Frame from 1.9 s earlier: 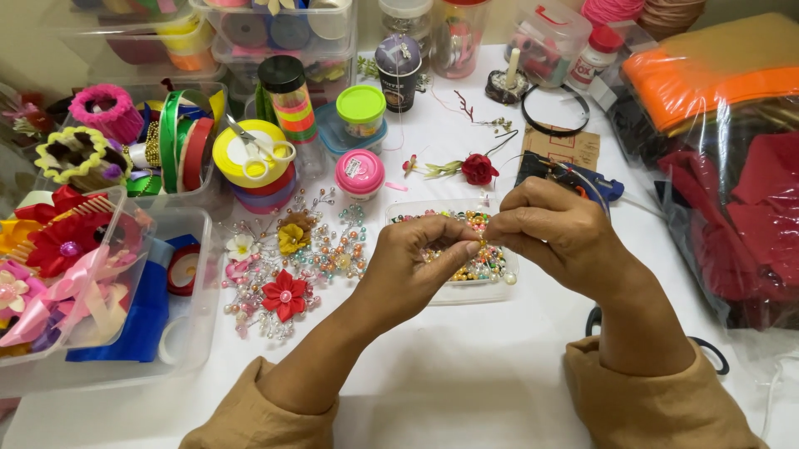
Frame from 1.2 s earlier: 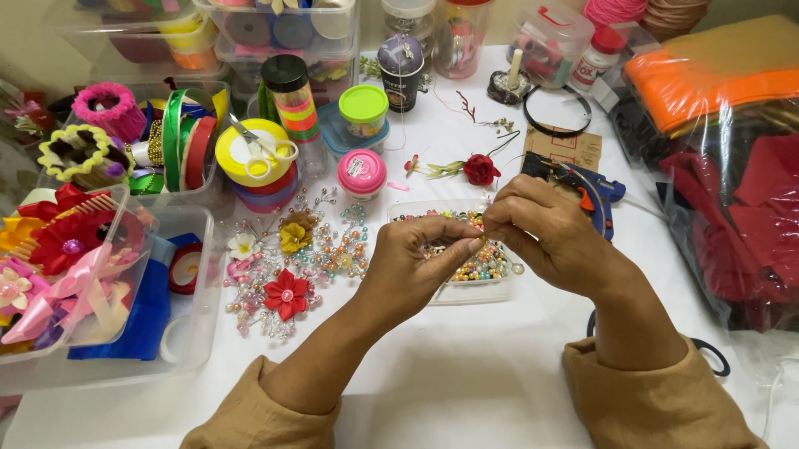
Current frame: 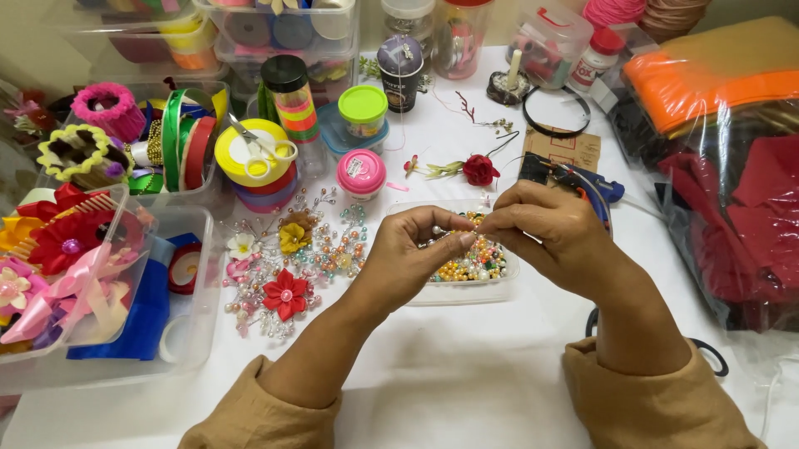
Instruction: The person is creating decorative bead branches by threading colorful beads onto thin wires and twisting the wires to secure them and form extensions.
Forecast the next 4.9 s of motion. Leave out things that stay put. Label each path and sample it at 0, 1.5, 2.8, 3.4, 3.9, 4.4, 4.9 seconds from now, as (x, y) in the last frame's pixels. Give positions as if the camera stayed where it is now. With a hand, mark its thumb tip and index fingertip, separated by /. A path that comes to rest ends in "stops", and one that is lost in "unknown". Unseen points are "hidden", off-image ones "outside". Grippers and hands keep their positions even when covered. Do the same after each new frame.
beaded wire branch with white pearls: (469, 234) (448, 220) (455, 211) (456, 215) (454, 215) (453, 184) (444, 199)
left hand: (474, 240)/(474, 225) (461, 230)/(454, 211) (453, 222)/(444, 207) (456, 225)/(449, 215) (447, 215)/(439, 207) (453, 220)/(450, 189) (447, 211)/(438, 197)
right hand: (483, 225)/(479, 231) (477, 223)/(472, 229) (469, 223)/(468, 226) (469, 224)/(467, 226) (479, 220)/(470, 214) (471, 198)/(470, 197) (461, 215)/(460, 212)

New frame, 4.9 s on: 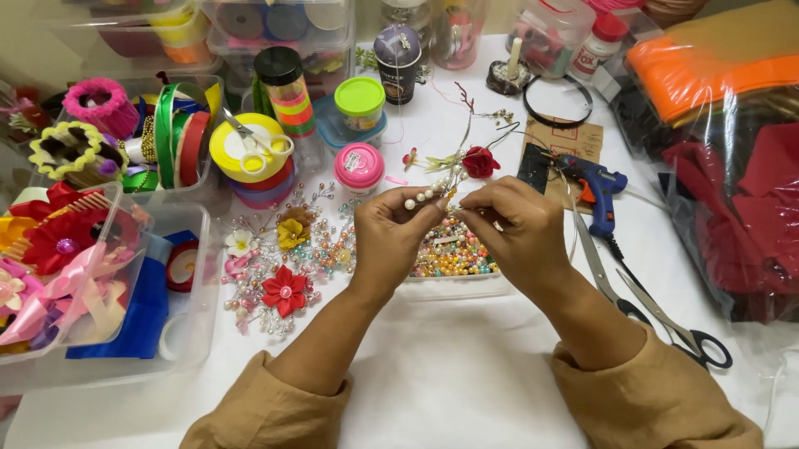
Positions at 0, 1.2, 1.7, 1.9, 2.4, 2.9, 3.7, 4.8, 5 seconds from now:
beaded wire branch with white pearls: (443, 192) (443, 201) (449, 200) (451, 196) (452, 199) (439, 219) (406, 180) (450, 204) (450, 205)
left hand: (447, 204)/(437, 190) (416, 207)/(429, 175) (449, 219)/(449, 197) (449, 214)/(443, 211) (442, 213)/(446, 219) (442, 240)/(442, 230) (412, 180)/(416, 177) (459, 238)/(453, 201) (456, 239)/(453, 202)
right hand: (461, 208)/(460, 205) (459, 208)/(463, 204) (464, 210)/(469, 206) (463, 215)/(467, 208) (466, 202)/(471, 198) (451, 222)/(459, 210) (439, 216)/(429, 192) (479, 193)/(469, 197) (481, 198)/(471, 202)

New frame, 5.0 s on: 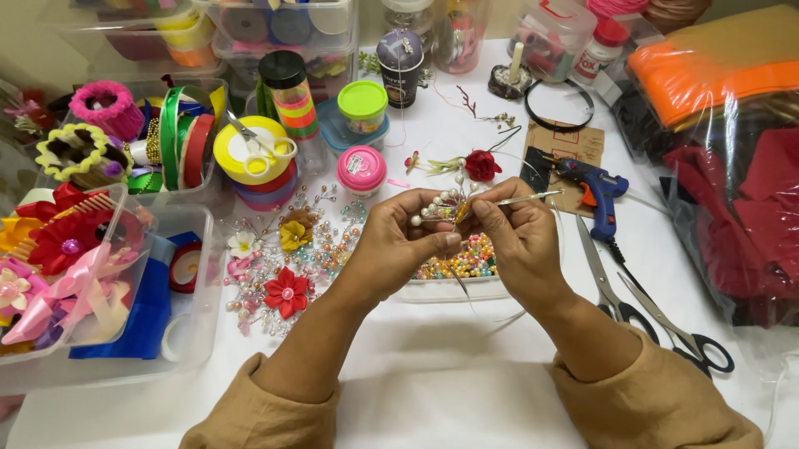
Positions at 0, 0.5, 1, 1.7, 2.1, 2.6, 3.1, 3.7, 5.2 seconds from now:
beaded wire branch with white pearls: (452, 208) (454, 214) (456, 207) (432, 199) (414, 183) (435, 202) (431, 208) (437, 206) (455, 210)
left hand: (458, 242)/(455, 205) (461, 241)/(459, 204) (450, 212)/(457, 199) (443, 208)/(439, 202) (425, 193)/(420, 188) (456, 221)/(441, 200) (449, 231)/(443, 179) (444, 224)/(442, 180) (468, 224)/(456, 230)
right hand: (483, 201)/(473, 205) (485, 200)/(477, 207) (483, 198)/(477, 202) (442, 257)/(442, 259) (441, 241)/(430, 240) (459, 223)/(458, 218) (466, 223)/(459, 227) (466, 222)/(458, 227) (484, 205)/(477, 205)

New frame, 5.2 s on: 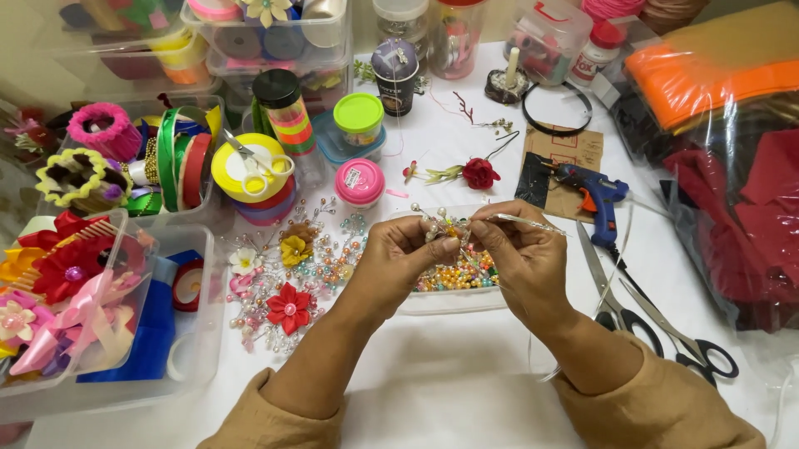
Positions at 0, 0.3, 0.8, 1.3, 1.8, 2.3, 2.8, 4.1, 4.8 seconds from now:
beaded wire branch with white pearls: (449, 226) (451, 221) (444, 228) (454, 233) (452, 238) (471, 242) (473, 249) (523, 262) (487, 256)
left hand: (463, 240)/(452, 246) (461, 237)/(457, 230) (463, 241)/(456, 224) (466, 258)/(458, 209) (457, 264)/(457, 212) (482, 266)/(474, 220) (482, 260)/(467, 206) (448, 250)/(447, 248) (453, 232)/(461, 223)
right hand: (478, 221)/(472, 221) (480, 216)/(478, 215) (468, 218)/(467, 224) (535, 181)/(526, 184) (517, 180)/(512, 184) (518, 180)/(515, 179) (534, 185)/(509, 174) (496, 210)/(494, 197) (475, 236)/(478, 230)

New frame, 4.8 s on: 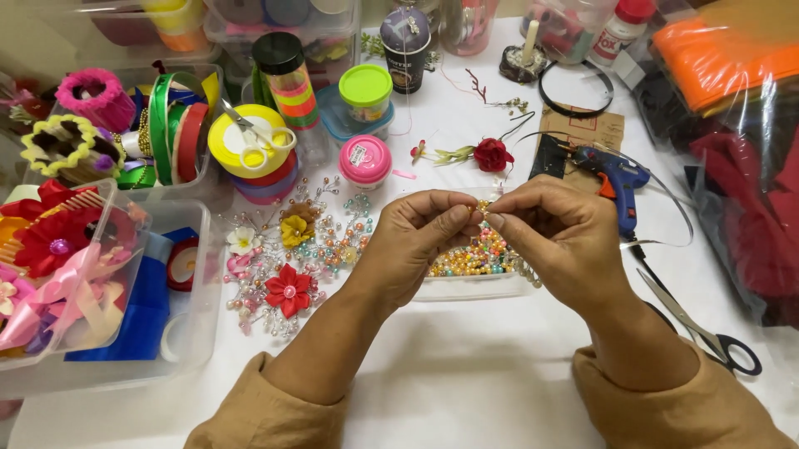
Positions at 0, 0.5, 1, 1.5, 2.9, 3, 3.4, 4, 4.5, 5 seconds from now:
beaded wire branch with white pearls: (502, 239) (506, 242) (507, 242) (508, 242) (516, 261) (516, 263) (504, 270) (509, 268) (522, 252) (523, 253)
small yellow bead: (481, 208) (482, 215) (478, 215) (475, 215) (476, 212) (475, 211) (470, 206) (455, 199) (468, 213) (469, 213)
left hand: (465, 213)/(473, 204) (468, 221)/(473, 212) (469, 221)/(470, 214) (468, 220)/(468, 212) (474, 220)/(473, 208) (473, 218)/(473, 209) (465, 208)/(467, 203) (453, 203)/(456, 195) (465, 216)/(469, 210) (467, 216)/(472, 211)

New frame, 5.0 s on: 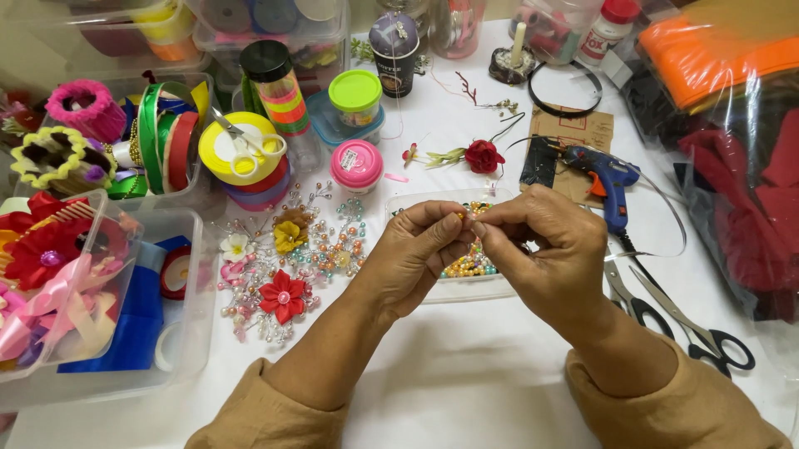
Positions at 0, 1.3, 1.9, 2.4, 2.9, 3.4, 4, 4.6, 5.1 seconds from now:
beaded wire branch with white pearls: (512, 253) (507, 252) (492, 277) (471, 269) (467, 276) (470, 281) (448, 258) (456, 219) (456, 227)
left hand: (457, 217)/(463, 212) (467, 221)/(465, 211) (472, 219)/(471, 214) (466, 211)/(463, 209) (484, 239)/(484, 235) (488, 264)/(489, 257) (475, 263)/(473, 225) (460, 237)/(431, 161) (457, 241)/(431, 158)
right hand: (480, 219)/(478, 218) (484, 220)/(479, 215) (468, 227)/(475, 210) (471, 231)/(470, 203) (475, 225)/(469, 219) (526, 172)/(523, 176) (507, 218)/(497, 206) (481, 232)/(473, 220) (476, 248)/(472, 239)

